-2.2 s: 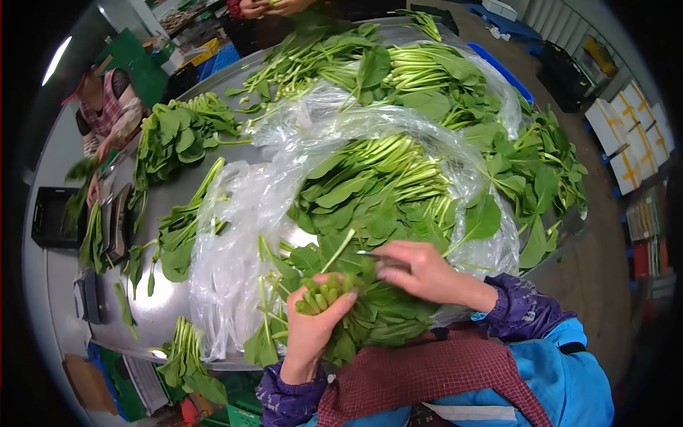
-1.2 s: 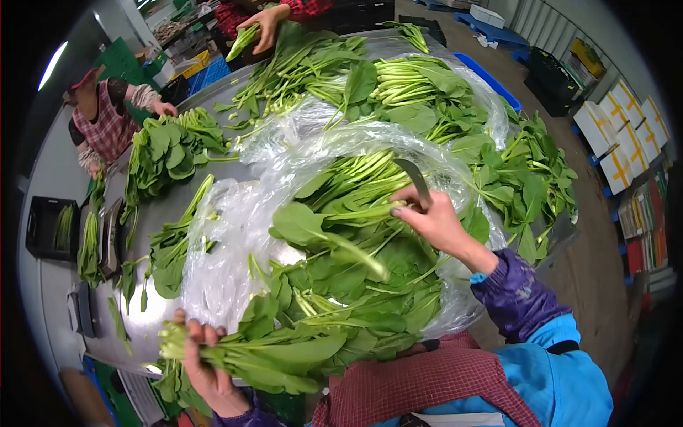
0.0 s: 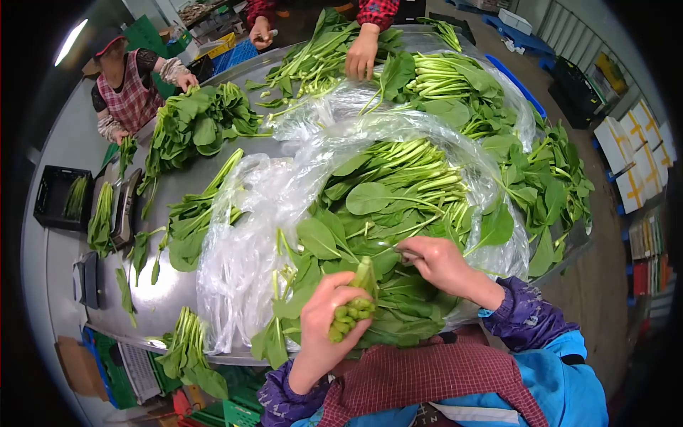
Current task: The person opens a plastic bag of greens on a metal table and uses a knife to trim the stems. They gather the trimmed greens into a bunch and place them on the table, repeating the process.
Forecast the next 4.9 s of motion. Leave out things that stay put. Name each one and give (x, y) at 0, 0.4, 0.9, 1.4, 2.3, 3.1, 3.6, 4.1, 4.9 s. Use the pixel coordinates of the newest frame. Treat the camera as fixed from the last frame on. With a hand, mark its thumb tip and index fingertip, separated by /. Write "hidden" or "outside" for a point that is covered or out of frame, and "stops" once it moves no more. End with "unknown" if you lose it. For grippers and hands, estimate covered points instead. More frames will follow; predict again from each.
curved knife with wooden handle: (407, 255) (388, 250) (420, 223) (444, 235) (452, 241) hidden hidden (467, 269) (421, 261)
bunch of trimmed leafy greens: (357, 312) (351, 319) (199, 354) (183, 343) (199, 347) stops
handful of loose broad-leaved greens: hidden hidden hidden (331, 272) (393, 228) (392, 231) (310, 206) (312, 231) (312, 231)
left hand: (369, 315)/(366, 297) (366, 316)/(362, 300) (147, 326)/(145, 313) (195, 319)/(168, 314) (365, 288)/(361, 263) (406, 240)/(422, 245) (345, 228)/(367, 201) (348, 296)/(352, 295) (403, 299)/(416, 287)
right hand: (406, 257)/(399, 249) (401, 259)/(390, 250) (413, 249)/(409, 246) (438, 254)/(435, 251) (451, 246)/(449, 225) (445, 263)/(445, 242) (435, 287)/(423, 279) (448, 287)/(443, 294) (424, 305)/(421, 289)

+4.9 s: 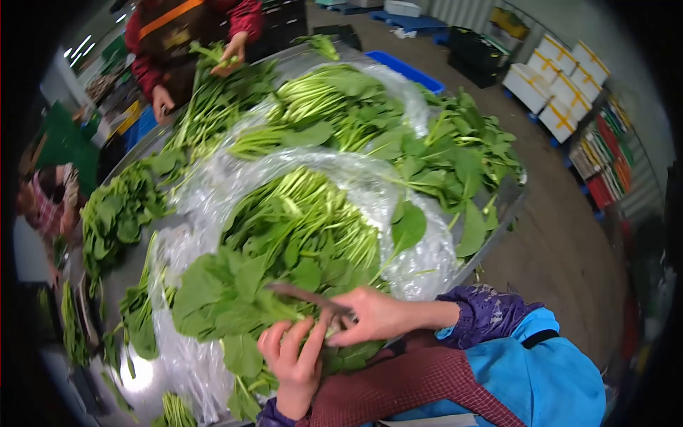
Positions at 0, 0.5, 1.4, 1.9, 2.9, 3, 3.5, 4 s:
curved knife with wooden handle: (315, 300) (327, 289) (317, 292) (312, 294) hidden hidden hidden (301, 280)
bunch of trimmed leafy greens: (315, 339) (314, 342) (301, 341) (271, 371) (304, 326) (304, 326) (278, 342) (309, 336)
left hand: (312, 339)/(315, 327) (305, 318)/(299, 305) (285, 331)/(283, 318) (256, 344)/(257, 337) (301, 310)/(305, 300) (299, 313)/(302, 302) (255, 320)/(255, 315) (301, 312)/(295, 310)
right hand: (332, 340)/(327, 324) (336, 298)/(325, 287) (360, 284)/(350, 274) (328, 307)/(321, 286) (368, 269)/(365, 253) (357, 282)/(354, 271) (342, 283)/(336, 273) (334, 283)/(320, 272)

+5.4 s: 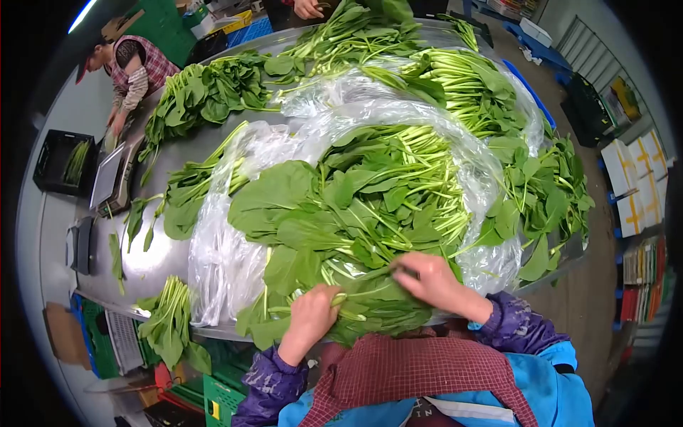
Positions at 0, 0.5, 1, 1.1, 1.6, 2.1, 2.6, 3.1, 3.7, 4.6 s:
curved knife with wooden handle: (393, 267) (392, 246) (554, 192) (494, 209) (370, 238) (576, 156) (417, 253) (425, 242) (400, 257) hidden
bunch of trimmed leafy greens: (350, 310) (367, 304) (366, 306) (369, 306) (363, 301) (361, 282) (353, 273) (361, 296) (366, 300) (289, 321)
left hand: (343, 303)/(341, 291) (351, 294)/(358, 276) (348, 301)/(354, 279) (351, 304)/(358, 285) (348, 303)/(355, 284) (352, 269)/(361, 258) (358, 255)/(360, 242) (347, 279)/(357, 271) (390, 278)/(383, 265) (274, 323)/(270, 309)
right hand: (394, 284)/(391, 271) (396, 263)/(398, 252) (540, 178)/(529, 174) (485, 208)/(483, 196) (374, 261)/(376, 247) (562, 178)/(566, 170) (420, 259)/(417, 247) (417, 264)/(414, 256) (409, 258)/(404, 249) (460, 236)/(462, 224)

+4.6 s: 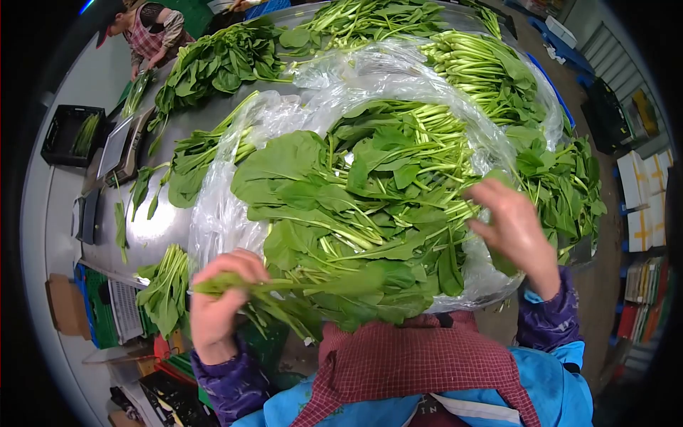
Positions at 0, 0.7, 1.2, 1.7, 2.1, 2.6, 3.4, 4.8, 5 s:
curved knife with wooden handle: hidden (377, 208) (395, 211) (384, 230) (412, 218) (379, 274) hidden (366, 225) (376, 181)
bunch of trimmed leafy greens: (277, 294) (247, 293) (351, 285) (335, 283) (307, 272) (349, 290) (276, 294) (292, 283) (274, 284)
left hand: (261, 295)/(258, 280) (179, 250)/(189, 231) (348, 269)/(355, 248) (359, 266)/(355, 255) (333, 250)/(327, 239) (342, 292)/(354, 270) (281, 278)/(277, 277) (309, 269)/(297, 259) (293, 271)/(281, 262)
right hand: (469, 220)/(472, 208) (378, 233)/(381, 229) (381, 248)/(381, 255) (392, 238)/(389, 224) (378, 262)/(386, 251) (371, 289)/(379, 279) (367, 270)/(359, 265) (374, 239)/(375, 237) (376, 194)/(379, 188)

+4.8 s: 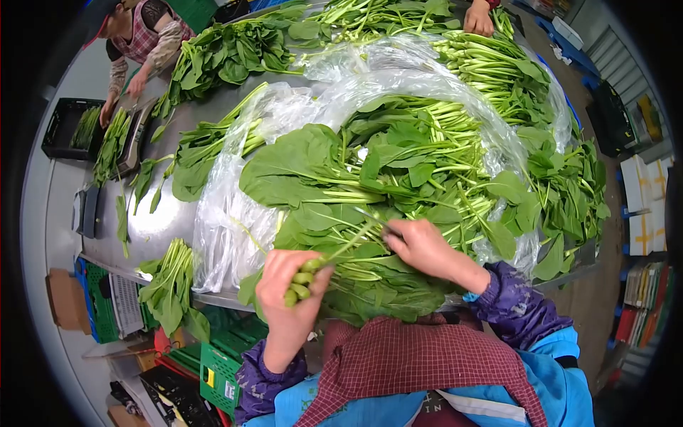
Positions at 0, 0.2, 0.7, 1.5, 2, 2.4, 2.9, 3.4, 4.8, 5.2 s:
curved knife with wooden handle: (381, 223) (391, 177) (377, 148) (363, 233) (371, 210) (376, 192) (383, 169) (385, 226) (393, 206) (362, 239)
bunch of trimmed leafy greens: (309, 284) (291, 285) (295, 284) (345, 284) (299, 279) (293, 281) (324, 287) (351, 275) (361, 288) (356, 286)
left hand: (326, 269)/(315, 259) (310, 271)/(298, 262) (315, 271)/(306, 259) (354, 277)/(355, 262) (318, 272)/(305, 242) (318, 271)/(304, 254) (321, 275)/(319, 259) (354, 274)/(357, 253) (354, 275)/(358, 254) (356, 283)/(362, 257)
right hand: (389, 238)/(389, 235) (391, 191)/(393, 185) (386, 166)/(385, 154) (386, 250)/(381, 237) (359, 256)/(345, 241) (380, 195)/(380, 187) (375, 199)/(376, 200) (383, 241)/(377, 230) (376, 249)/(373, 238) (382, 242)/(369, 223)

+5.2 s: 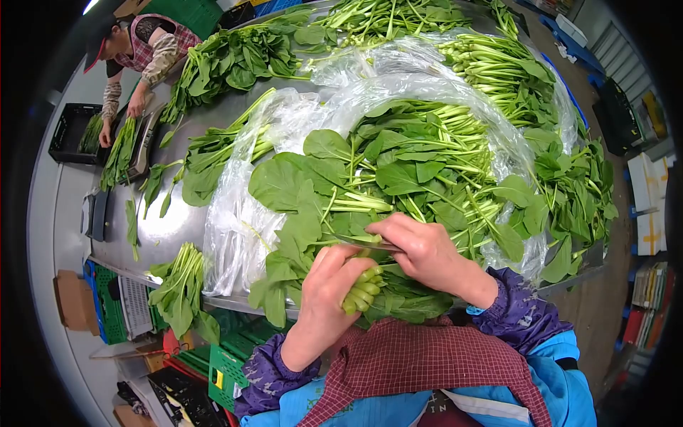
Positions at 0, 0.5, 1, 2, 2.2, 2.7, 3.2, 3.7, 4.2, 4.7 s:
curved knife with wooden handle: (370, 244) (395, 208) (417, 173) (370, 238) (394, 206) (363, 236) (426, 191) (441, 242) (486, 223) hidden
bunch of trimmed leafy greens: (364, 290) (297, 282) (316, 286) (342, 281) (336, 273) (326, 275) (165, 310) (149, 290) (185, 288) (185, 288)
left hand: (364, 288)/(370, 262) (317, 279)/(311, 261) (328, 280)/(330, 254) (356, 275)/(361, 254) (353, 273)/(354, 254) (349, 273)/(344, 251) (181, 259)/(163, 236) (162, 260)/(141, 239) (185, 236)/(165, 219) (333, 228)/(333, 206)
right hand: (390, 247)/(377, 228) (391, 216)/(391, 207) (393, 185)/(394, 199) (391, 229)/(378, 212) (385, 222)/(377, 201) (358, 265)/(363, 240) (399, 226)/(401, 219) (434, 270)/(430, 256) (477, 248)/(469, 254) (433, 236)/(434, 225)

